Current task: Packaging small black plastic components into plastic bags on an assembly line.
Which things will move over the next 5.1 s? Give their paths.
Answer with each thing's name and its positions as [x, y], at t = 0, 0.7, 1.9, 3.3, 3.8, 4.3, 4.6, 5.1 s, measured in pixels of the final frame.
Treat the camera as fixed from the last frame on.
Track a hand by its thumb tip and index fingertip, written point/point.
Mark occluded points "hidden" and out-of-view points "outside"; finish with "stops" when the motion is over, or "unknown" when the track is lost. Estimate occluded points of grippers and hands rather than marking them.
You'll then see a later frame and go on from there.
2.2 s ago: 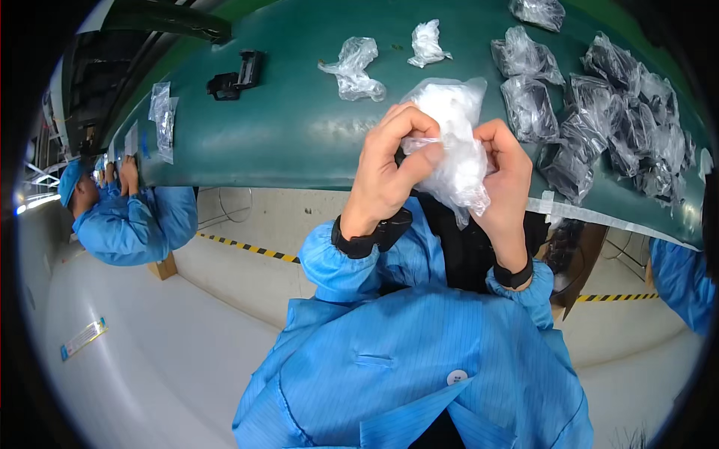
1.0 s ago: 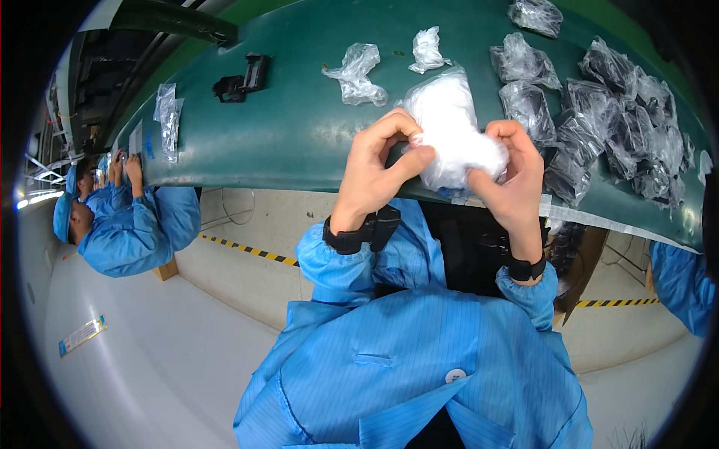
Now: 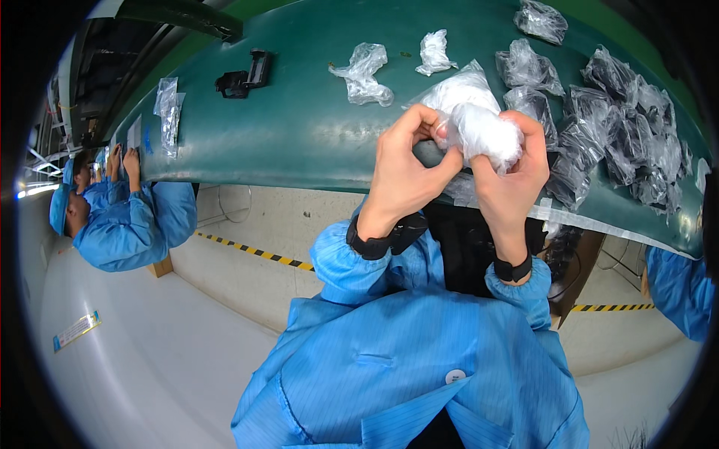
clear bag stuffed with white plastic: [472, 118] [459, 120] [457, 121] [372, 169] [378, 169] [381, 141] [367, 156] [387, 132]
black plastic component: [259, 67] [259, 67] [259, 67] [273, 22] outside outside stops
black plastic component: [233, 84] [233, 84] [233, 84] [233, 84] [233, 84] [233, 84] [236, 89] outside
left hand: [457, 152]/[443, 128] [456, 145]/[436, 135] [445, 139]/[421, 141] [352, 180]/[325, 178] [355, 179]/[330, 174] [355, 171]/[341, 171] [352, 167]/[338, 171] [372, 164]/[364, 164]
right hand: [479, 148]/[502, 115] [469, 166]/[493, 172] [482, 173]/[500, 143] [290, 24]/[296, 15] outside outside [235, 83]/[237, 77] outside

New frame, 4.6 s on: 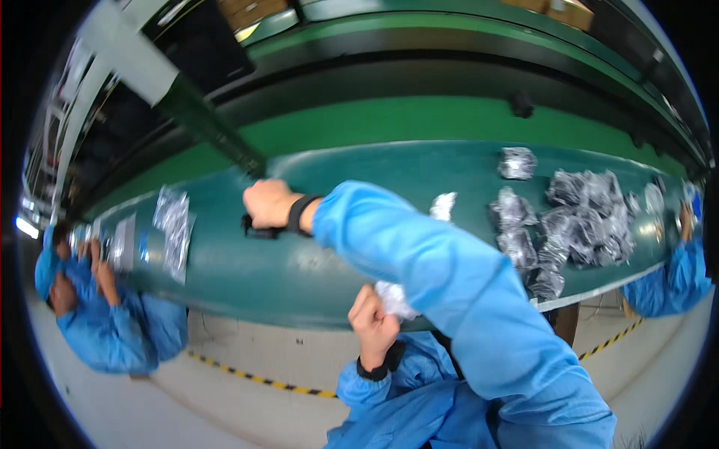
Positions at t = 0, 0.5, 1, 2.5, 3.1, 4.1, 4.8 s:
clear bag stuffed with white plastic: [395, 299] [409, 283] [396, 283] [548, 377] [527, 363] stops
black plastic component: [261, 227] [404, 82] [435, 69] [391, 62] stops
small white plastic wad: [444, 207] [444, 207] [444, 207] [400, 189] hidden hidden hidden
wad of clear plastic: hidden hidden [388, 282] [388, 282] [388, 282] [388, 282] [395, 343]
left hand: [387, 310]/[377, 315] [403, 306]/[400, 308] [422, 289]/[408, 299] [410, 204]/[391, 166] [290, 164]/[293, 164] [374, 361]/[357, 364] [381, 300]/[376, 290]
right hand: [259, 220]/[260, 213] [412, 79]/[385, 65] [440, 72]/[421, 67] [535, 384]/[562, 368] [529, 354]/[532, 366] [511, 378]/[513, 377] [493, 403]/[493, 401]

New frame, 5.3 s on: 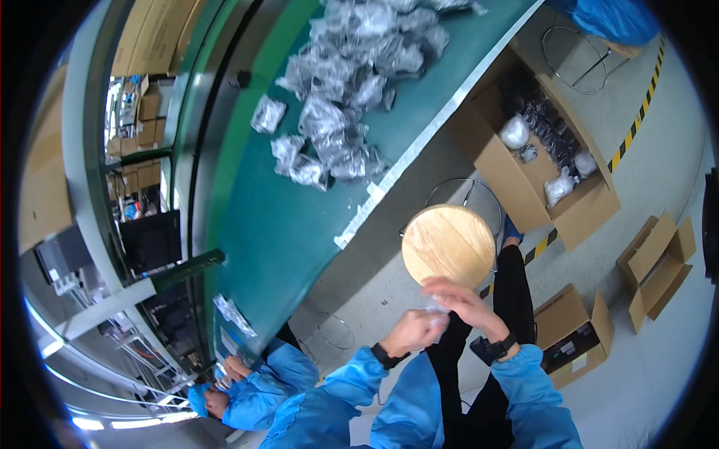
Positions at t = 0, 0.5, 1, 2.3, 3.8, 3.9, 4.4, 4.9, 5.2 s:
wad of clear plastic: [436, 317] [533, 239] [495, 235] hidden [230, 144] [232, 145] [263, 132] [248, 184] [242, 211]
black plastic component: [267, 114] [267, 114] [267, 114] [273, 113] [247, 132] [251, 120] [260, 131] [262, 162] [259, 177]
small clear plastic bag: [267, 113] [267, 113] [267, 113] [266, 112] [240, 134] [242, 125] [243, 138] [249, 164] [235, 164]
left hand: [441, 325]/[443, 322] [533, 223]/[529, 207] [508, 228]/[502, 215] [286, 124]/[275, 118] [215, 162]/[211, 151] [215, 164]/[210, 152] [248, 138]/[240, 128] [229, 152]/[241, 151] [224, 210]/[222, 205]
right hand: [437, 299]/[427, 290] [534, 216]/[525, 208] [564, 179]/[559, 186] [247, 109]/[251, 97] [234, 114]/[238, 109] [233, 108]/[238, 104] [227, 125]/[237, 126] [234, 155]/[239, 151] [227, 145]/[231, 140]

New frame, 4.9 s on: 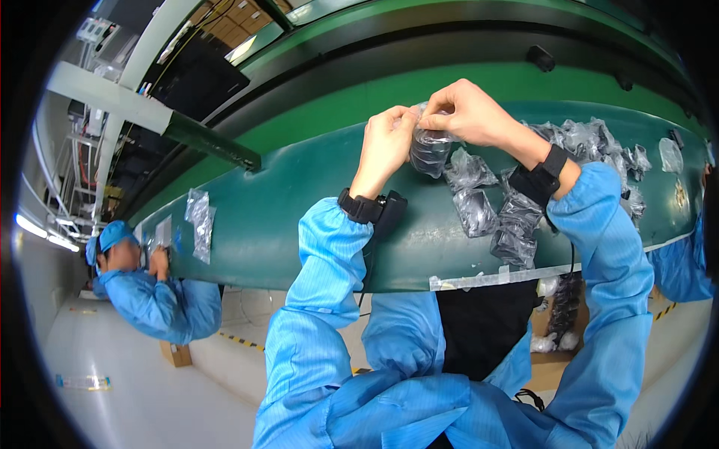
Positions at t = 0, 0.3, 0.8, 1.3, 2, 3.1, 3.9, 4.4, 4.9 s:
wad of clear plastic: [373, 144] [336, 160] [316, 166] [328, 245] [352, 333] hidden [398, 159] [431, 134] [371, 134]
black plastic component: [430, 152] [411, 158] [411, 165] [419, 129] [501, 47] stops
small clear plastic bag: [430, 144] [415, 124] [327, 150] hidden hidden hidden hidden hidden hidden
black plastic component: [475, 212] [475, 212] [475, 212] [475, 212] [475, 212] [468, 204] [446, 170] [472, 113] [416, 138]
small clear plastic bag: [474, 210] [474, 210] [474, 210] [474, 210] [474, 210] [467, 202] [445, 169] [472, 112] [420, 133]
left hand: [415, 110]/[417, 119] [357, 148]/[352, 141] [351, 163]/[355, 149] [325, 245]/[333, 237] [354, 333]/[354, 330] [329, 398]/[324, 387] [413, 156]/[398, 164] [463, 118]/[460, 126] [387, 131]/[384, 140]
right hand: [425, 121]/[428, 122] [426, 104]/[427, 103] [326, 136]/[325, 141] [420, 131]/[415, 123] [492, 56]/[500, 52] [483, 229]/[479, 221] [463, 147]/[451, 150] [486, 85]/[480, 81] [440, 102]/[433, 96]

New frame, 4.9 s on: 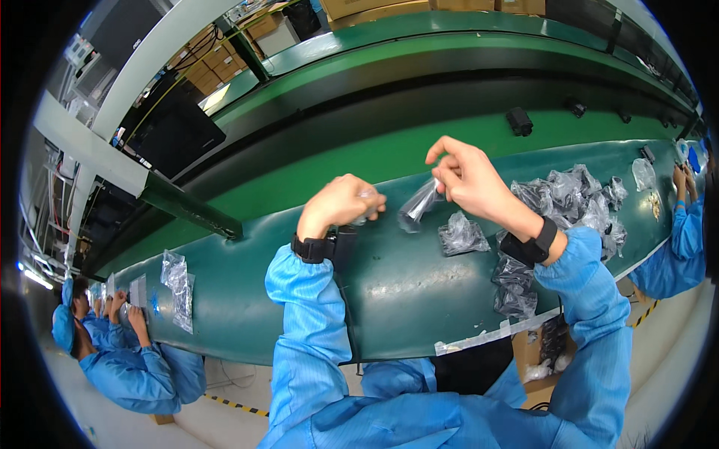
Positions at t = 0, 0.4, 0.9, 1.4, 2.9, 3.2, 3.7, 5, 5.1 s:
wad of clear plastic: [365, 202] [367, 183] [316, 154] [281, 164] [420, 211] [426, 209] [436, 219] [396, 182] [400, 182]
black plastic component: [417, 209] [397, 197] [366, 215] [369, 180] [478, 124] stops
small clear plastic bag: [420, 203] [399, 185] [344, 165] [309, 190] hidden hidden hidden hidden hidden
black plastic component: [462, 237] [462, 237] [462, 237] [462, 237] [462, 207] [467, 216] [464, 234] [419, 231] [419, 231]
small clear plastic bag: [462, 233] [462, 233] [462, 233] [462, 233] [465, 207] [468, 217] [465, 232] [402, 234] [402, 234]
left hand: [382, 199]/[378, 207] [401, 198]/[388, 177] [328, 150]/[320, 154] [287, 160]/[279, 166] [445, 228]/[452, 199] [448, 214]/[448, 204] [458, 223]/[460, 213] [434, 196]/[413, 171] [438, 197]/[418, 166]
right hand: [440, 170]/[433, 163] [400, 145]/[389, 142] [407, 179]/[398, 175] [381, 191]/[384, 183] [473, 180]/[463, 184] [469, 186]/[458, 194] [474, 208]/[464, 205] [490, 156]/[494, 157] [489, 152]/[491, 152]

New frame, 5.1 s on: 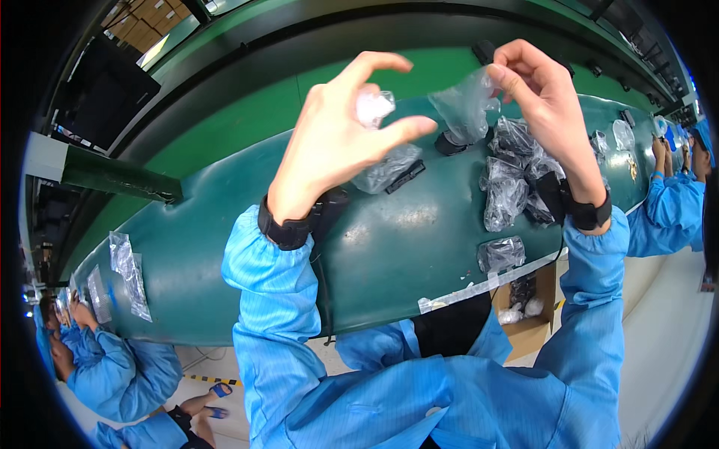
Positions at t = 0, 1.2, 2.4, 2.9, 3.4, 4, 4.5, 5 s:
wad of clear plastic: [374, 107] [214, 90] [249, 98] [146, 216] [135, 311] [135, 252] [118, 234] [139, 187]
black plastic component: [398, 171] [398, 171] [398, 171] [398, 171] [398, 171] [398, 171] [374, 87] [346, 66]
small clear plastic bag: [382, 171] [239, 138] [268, 148] hidden hidden hidden hidden hidden
black plastic component: [452, 143] [474, 127] [418, 67] [434, 43] [434, 43] [434, 43] [434, 43] hidden
small clear plastic bag: [465, 106] [235, 72] [273, 85] hidden hidden hidden hidden hidden
left hand: [425, 125]/[398, 87] [212, 97]/[219, 93] [240, 105]/[239, 105] [155, 210]/[127, 164] [136, 360]/[120, 344] [129, 236]/[118, 211] [120, 245]/[108, 213] [133, 199]/[124, 149]
right hand: [487, 77]/[487, 78] [491, 130]/[482, 122] [413, 59]/[421, 49] [562, 74]/[542, 12] unknown

